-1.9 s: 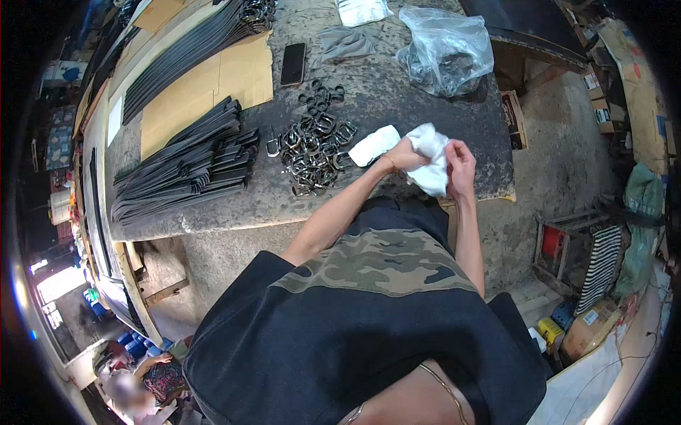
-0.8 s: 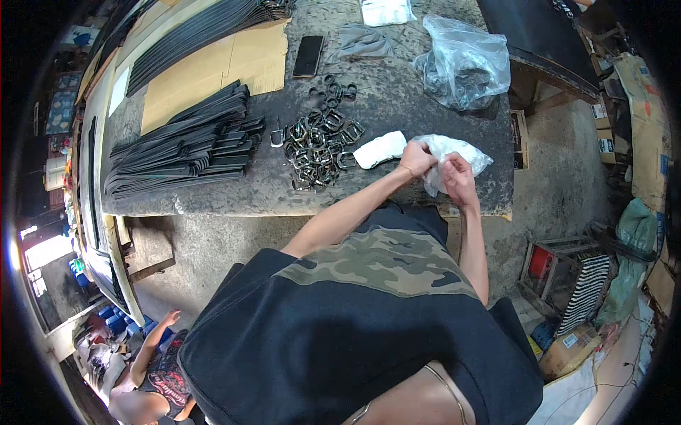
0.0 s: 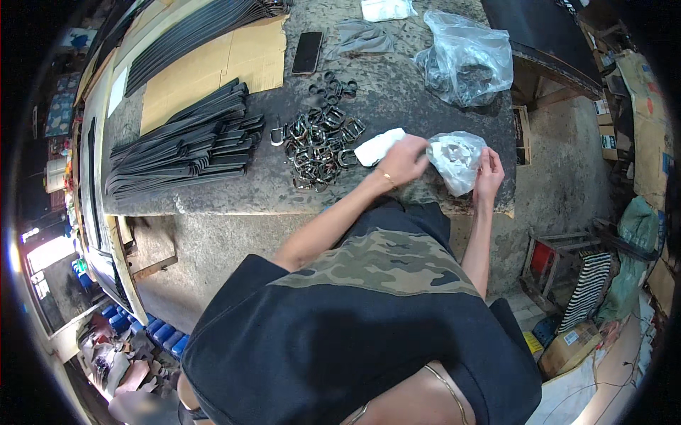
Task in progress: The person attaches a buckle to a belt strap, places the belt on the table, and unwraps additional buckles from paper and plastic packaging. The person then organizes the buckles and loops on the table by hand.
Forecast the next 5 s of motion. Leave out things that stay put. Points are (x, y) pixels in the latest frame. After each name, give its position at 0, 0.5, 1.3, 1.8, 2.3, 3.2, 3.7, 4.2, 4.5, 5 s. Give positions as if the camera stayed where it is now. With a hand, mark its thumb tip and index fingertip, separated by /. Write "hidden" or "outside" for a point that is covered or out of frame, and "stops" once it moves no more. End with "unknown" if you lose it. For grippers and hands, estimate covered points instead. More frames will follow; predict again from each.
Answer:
small clear plastic bag: (456, 161) (447, 150) (447, 158) (448, 166) (443, 159) (444, 168) (446, 160) (448, 168) (448, 167) (451, 173)
white wrapping paper: (378, 147) (384, 138) (395, 142) (400, 163) (398, 164) (354, 148) (362, 139) (343, 140) (329, 132) (425, 188)
left hand: (428, 161)/(428, 147) (377, 149)/(370, 130) (385, 157)/(382, 135) (392, 179)/(395, 160) (392, 180)/(390, 159) (341, 145)/(339, 135) (383, 151)/(384, 140) (336, 122)/(338, 117) (298, 115)/(305, 107) (446, 176)/(443, 170)
right hand: (485, 151)/(482, 148) (448, 128)/(446, 127) (453, 147)/(450, 145) (458, 157)/(454, 155) (450, 154)/(446, 155) (448, 157)/(445, 157) (451, 151)/(446, 152) (450, 159)/(445, 159) (454, 157)/(449, 156) (457, 169)/(451, 167)

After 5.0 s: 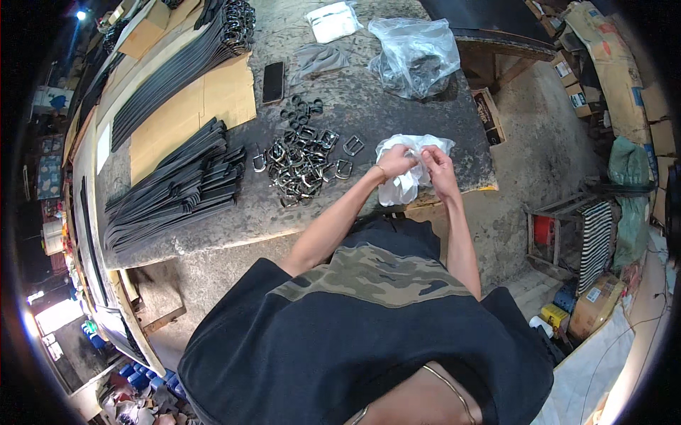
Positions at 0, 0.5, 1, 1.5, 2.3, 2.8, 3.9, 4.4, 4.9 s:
small clear plastic bag: (419, 157) (428, 155) (445, 156) (432, 155) (454, 164) (464, 152) (476, 116) (459, 106) hidden
white wrapping paper: (400, 178) (413, 152) (426, 151) hidden hidden hidden hidden hidden hidden
left hand: (417, 164)/(414, 160) (410, 160)/(396, 127) (430, 165)/(437, 156) (444, 162)/(439, 159) (465, 173)/(458, 168) (453, 149)/(437, 140) unknown
right hand: (423, 151)/(418, 152) (449, 147)/(443, 145) (433, 157)/(427, 152) (465, 148)/(463, 138) (471, 144)/(465, 141) (478, 137)/(471, 127) (484, 115)/(485, 97) (454, 122)/(451, 115) (346, 162)/(340, 160)

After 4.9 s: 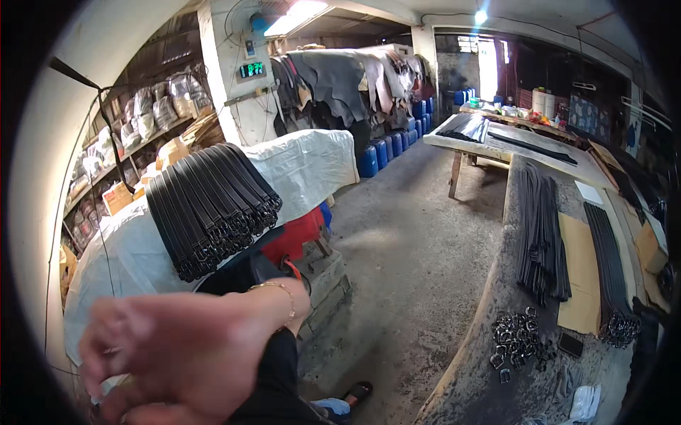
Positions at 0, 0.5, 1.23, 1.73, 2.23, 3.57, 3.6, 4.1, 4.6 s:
handful of black belt loops: hidden hidden hidden hidden outside outside outside outside (505, 401)
left hand: (148, 423)/(127, 404) (409, 355)/(410, 354) (517, 371)/(522, 372) outside outside outside outside outside (522, 393)/(522, 401)
right hand: (481, 380)/(485, 377) outside outside outside outside outside outside outside (509, 401)/(510, 401)

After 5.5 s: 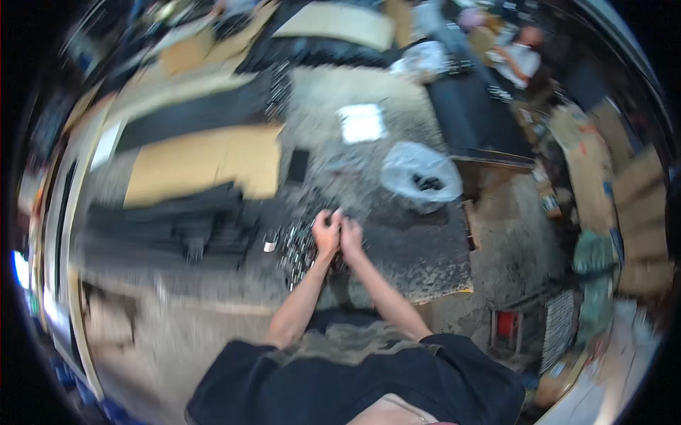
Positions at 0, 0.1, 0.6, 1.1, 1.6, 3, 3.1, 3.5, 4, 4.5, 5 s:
handful of black belt loops: (334, 221) (332, 220) (350, 216) (351, 220) (354, 217) (349, 216) (350, 216) (350, 219) (373, 259) (365, 228) (356, 237)
left hand: (339, 213)/(333, 219) (332, 209)/(326, 217) (347, 206)/(340, 203) (344, 219)/(344, 212) (343, 210)/(345, 205) (342, 203)/(340, 203) (345, 203)/(340, 200) (347, 221)/(349, 206) (323, 220)/(321, 223) (368, 234)/(362, 226) (361, 246)/(348, 244)
right hand: (342, 218)/(341, 222) (335, 214)/(339, 218) (356, 220)/(367, 220) (353, 223)/(362, 218) (363, 227)/(369, 217) (354, 223)/(358, 221) (357, 225)/(360, 223) (356, 223)/(358, 220) (368, 251)/(369, 251) (375, 221)/(374, 216) (362, 227)/(361, 224)

